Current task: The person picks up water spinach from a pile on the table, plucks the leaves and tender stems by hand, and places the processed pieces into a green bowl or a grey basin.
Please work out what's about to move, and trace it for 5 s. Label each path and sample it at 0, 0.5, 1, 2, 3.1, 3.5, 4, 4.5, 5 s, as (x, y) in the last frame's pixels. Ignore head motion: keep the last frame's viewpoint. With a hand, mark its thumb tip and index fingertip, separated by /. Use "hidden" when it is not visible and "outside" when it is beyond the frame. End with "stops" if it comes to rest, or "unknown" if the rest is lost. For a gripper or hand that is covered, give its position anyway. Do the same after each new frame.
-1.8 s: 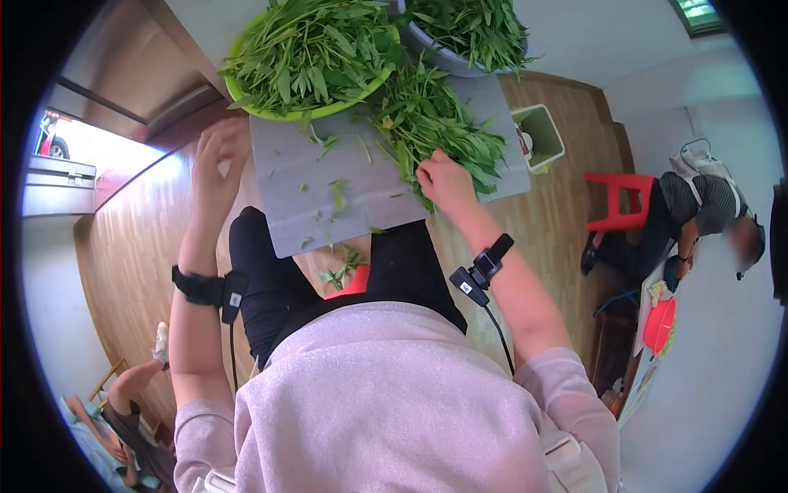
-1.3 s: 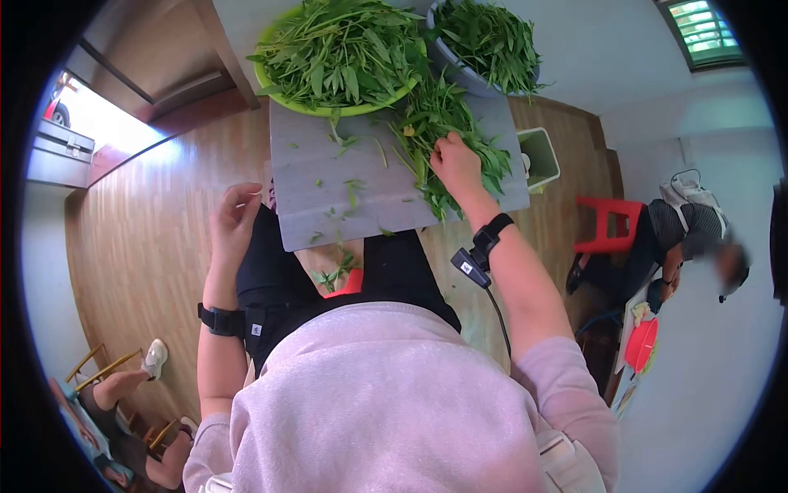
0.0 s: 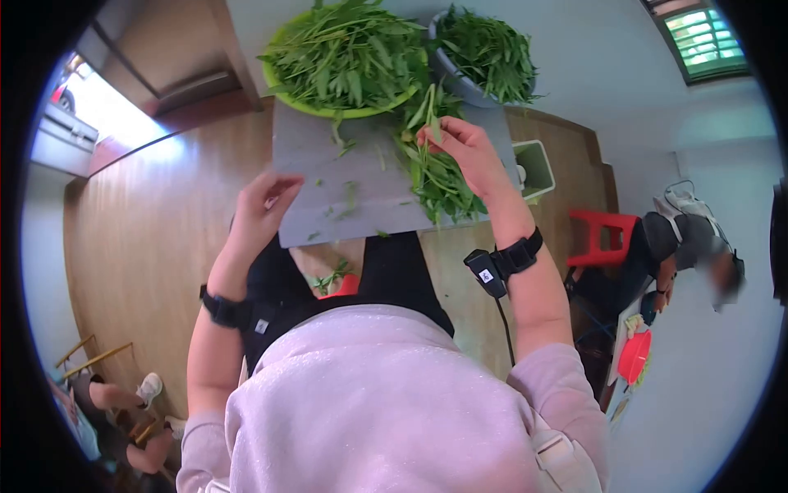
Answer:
water spinach stalk: (431, 121) (347, 235) (318, 230) (313, 227) (307, 225) (307, 238) (294, 233) (277, 84) hidden
handful of plucked water spinach leaves: hidden hidden hidden (369, 229) (378, 207) (341, 248) (388, 210) (426, 220) (451, 235)
left hand: (294, 191)/(297, 180) (303, 220)/(310, 211) (277, 238)/(279, 233) (296, 239)/(295, 237) (284, 238)/(285, 236) (296, 243)/(296, 240) (288, 236)/(288, 234) (265, 64)/(265, 54) (383, 54)/(387, 40)
right hand: (432, 132)/(421, 134) (335, 225)/(336, 237) (343, 229)/(337, 229) (362, 195)/(356, 197) (365, 182)/(357, 186) (314, 242)/(316, 234) (390, 182)/(381, 189) (439, 186)/(427, 192) (464, 202)/(455, 208)

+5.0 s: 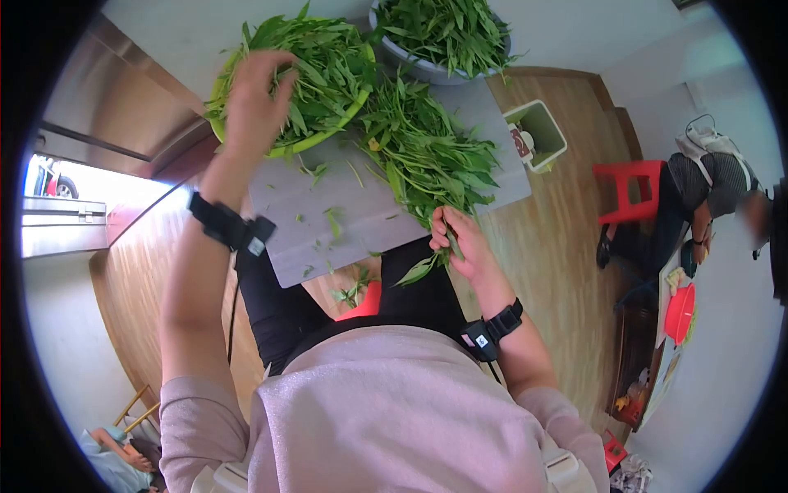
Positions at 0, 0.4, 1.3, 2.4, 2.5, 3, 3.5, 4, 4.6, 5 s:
water spinach stalk: hidden hidden (424, 50) (278, 299) (275, 299) (288, 272) (309, 225) (304, 234) (297, 255) (296, 244)
handful of plucked water spinach leaves: (440, 249) (441, 261) (464, 270) (341, 278) (338, 282) (370, 263) (410, 233) (374, 247) (340, 254) (373, 232)
left hand: (297, 81)/(295, 65) (395, 120)/(403, 109) (418, 99)/(423, 95) (252, 301)/(254, 299) (250, 301)/(251, 299) (267, 280)/(266, 273) (288, 251)/(290, 247) (284, 260)/(289, 257) (283, 269)/(290, 266) (280, 255)/(287, 254)
right hand: (447, 207)/(438, 217) (443, 221)/(436, 228) (469, 231)/(459, 236) (331, 284)/(321, 275) (327, 289)/(318, 280) (340, 261)/(339, 256) (413, 196)/(405, 205) (347, 240)/(348, 232) (323, 258)/(322, 247) (361, 213)/(359, 210)

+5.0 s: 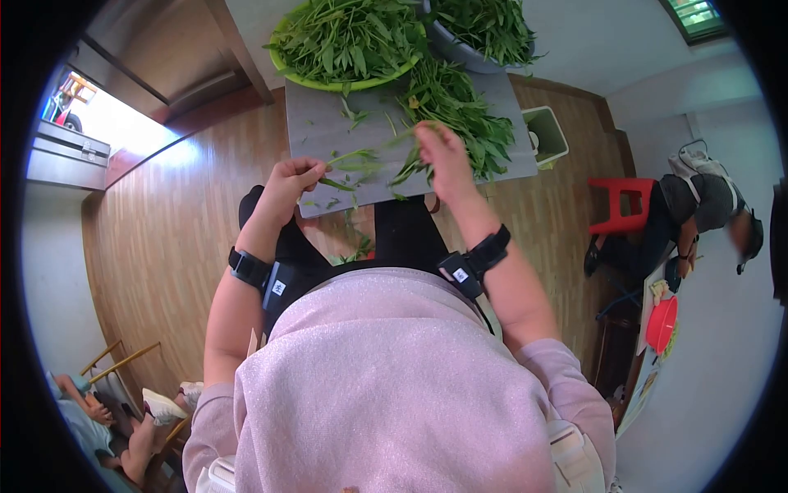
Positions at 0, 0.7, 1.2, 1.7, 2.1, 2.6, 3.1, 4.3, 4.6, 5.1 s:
water spinach stalk: (341, 160) (342, 168) (342, 148) (349, 145) (348, 155) (342, 156) (345, 169) hidden hidden hidden
handful of plucked water spinach leaves: (419, 155) (385, 170) (403, 156) (424, 152) (402, 178) (426, 151) (392, 179) (512, 138) outside (477, 14)
left hand: (324, 166)/(329, 170) (327, 170)/(333, 173) (325, 168)/(329, 174) (321, 158)/(325, 175) (327, 165)/(330, 176) (318, 165)/(321, 183) (328, 173)/(331, 189) (339, 21)/(345, 4) (340, 24)/(349, 10) (336, 28)/(344, 12)
right hand: (413, 136)/(410, 136) (362, 172)/(363, 165) (385, 148)/(386, 149) (412, 125)/(406, 132) (375, 160)/(367, 170) (418, 120)/(411, 132) (362, 174)/(367, 170) (511, 116)/(502, 124) outside (466, 6)/outside

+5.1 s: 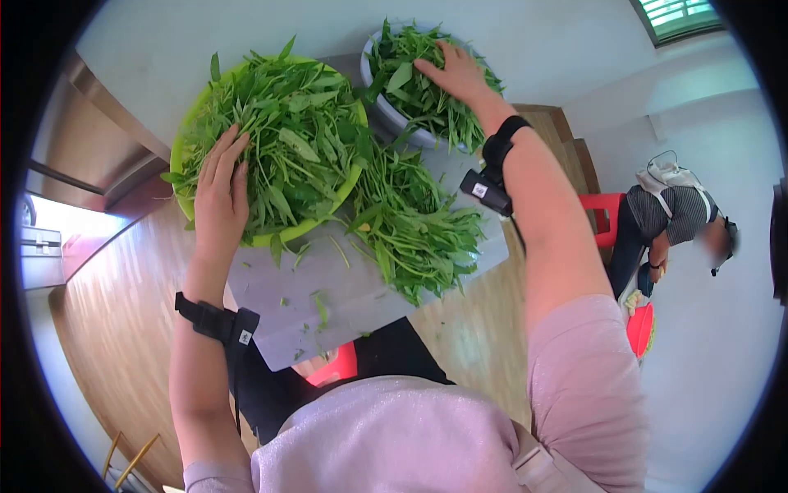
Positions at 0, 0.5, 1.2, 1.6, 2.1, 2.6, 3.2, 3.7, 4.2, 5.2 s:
water spinach stalk: hidden hidden hidden (406, 226) (429, 227) (369, 339) (307, 366) (309, 388) (313, 389) (311, 376)
left hand: (240, 166)/(245, 136) (217, 196)/(211, 156) (197, 375)/(193, 365) (207, 378)/(205, 367) (222, 378)/(221, 369) (329, 417)/(333, 403) (290, 388)/(289, 376) (272, 392)/(280, 386) (286, 397)/(290, 387) (292, 387)/(292, 375)
right hand: (419, 63)/(441, 41) (436, 157)/(436, 137) (405, 238)/(415, 227) (428, 260)/(431, 240) (477, 249)/(474, 238) (435, 342)/(429, 327) (392, 365)/(388, 352) (368, 399)/(360, 392) (358, 398)/(355, 391) (341, 383)/(334, 372)

